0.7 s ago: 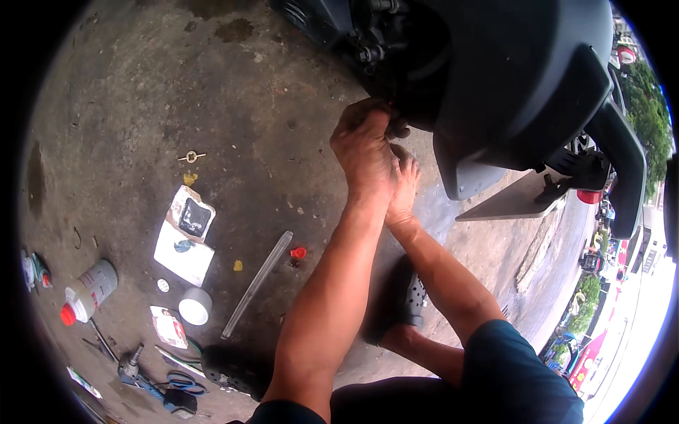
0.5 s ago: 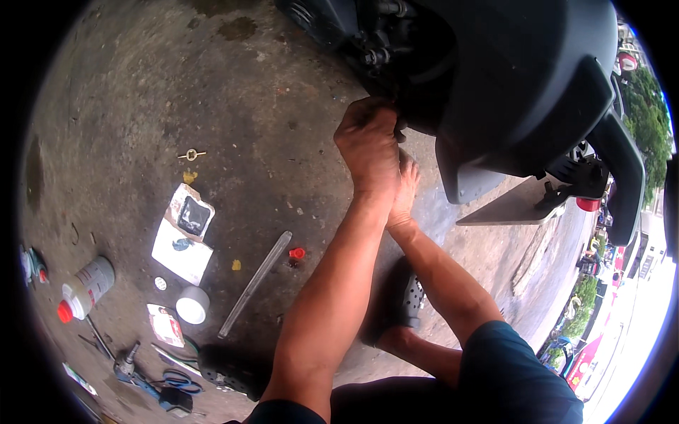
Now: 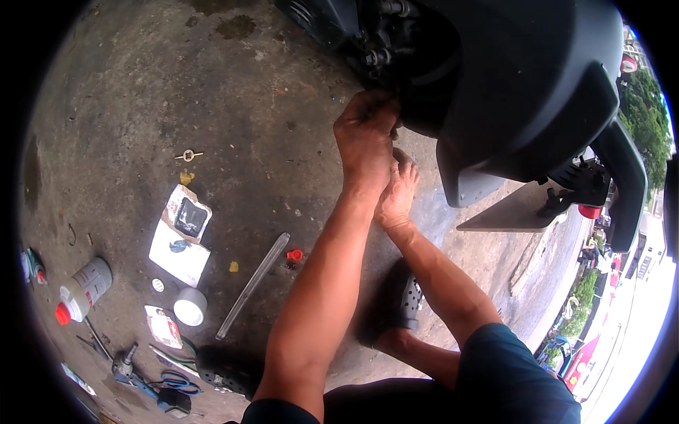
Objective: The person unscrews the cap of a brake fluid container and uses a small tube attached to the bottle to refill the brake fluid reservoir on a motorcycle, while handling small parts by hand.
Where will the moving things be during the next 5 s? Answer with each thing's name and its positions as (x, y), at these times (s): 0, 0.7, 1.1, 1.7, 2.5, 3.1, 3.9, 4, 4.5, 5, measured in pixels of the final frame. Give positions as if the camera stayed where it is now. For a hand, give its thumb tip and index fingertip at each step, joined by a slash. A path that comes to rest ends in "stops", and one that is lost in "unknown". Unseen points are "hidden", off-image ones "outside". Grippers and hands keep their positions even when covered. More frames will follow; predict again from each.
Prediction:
small brass cross-shaped valve tool: (188, 156) (192, 154) (237, 152) (393, 124) (395, 120) (397, 118) (397, 121) (397, 121) (400, 118) hidden
left hand: (395, 106)/(393, 97) (189, 168)/(188, 149) (237, 160)/(236, 153) (392, 122)/(392, 121) (394, 118)/(394, 116) (394, 116)/(395, 119) (393, 117)/(396, 114) (390, 115)/(395, 115) (393, 109)/(400, 111) (394, 109)/(393, 108)
right hand: (368, 174)/(383, 149) (322, 187)/(328, 166) (281, 182)/(285, 168) (394, 143)/(386, 137) (395, 144)/(390, 136) (399, 139)/(391, 133) (397, 141)/(392, 134) (394, 140)/(390, 134) (402, 135)/(394, 134) (401, 130)/(384, 123)

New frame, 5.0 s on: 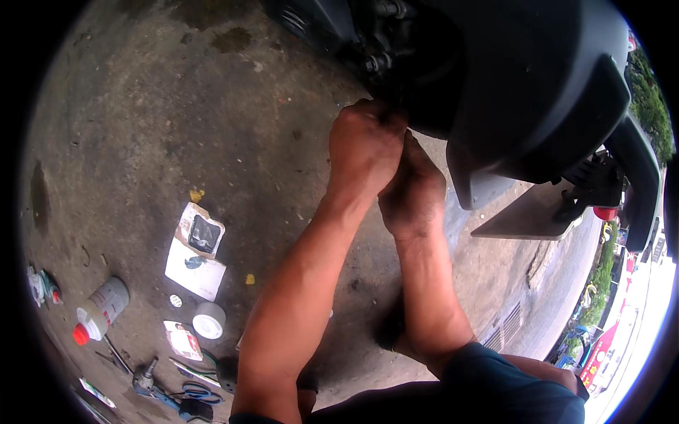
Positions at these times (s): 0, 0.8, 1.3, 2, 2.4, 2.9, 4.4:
left hand: (398, 112)/(397, 111) (397, 109)/(396, 115) (394, 101)/(397, 112) (403, 107)/(395, 112) (405, 106)/(396, 105) (405, 101)/(403, 100) (396, 97)/(396, 101)
right hand: (407, 133)/(390, 127) (400, 133)/(386, 130) (403, 127)/(393, 115) (414, 125)/(399, 121) (406, 126)/(391, 119) (416, 124)/(400, 116) (408, 118)/(395, 107)

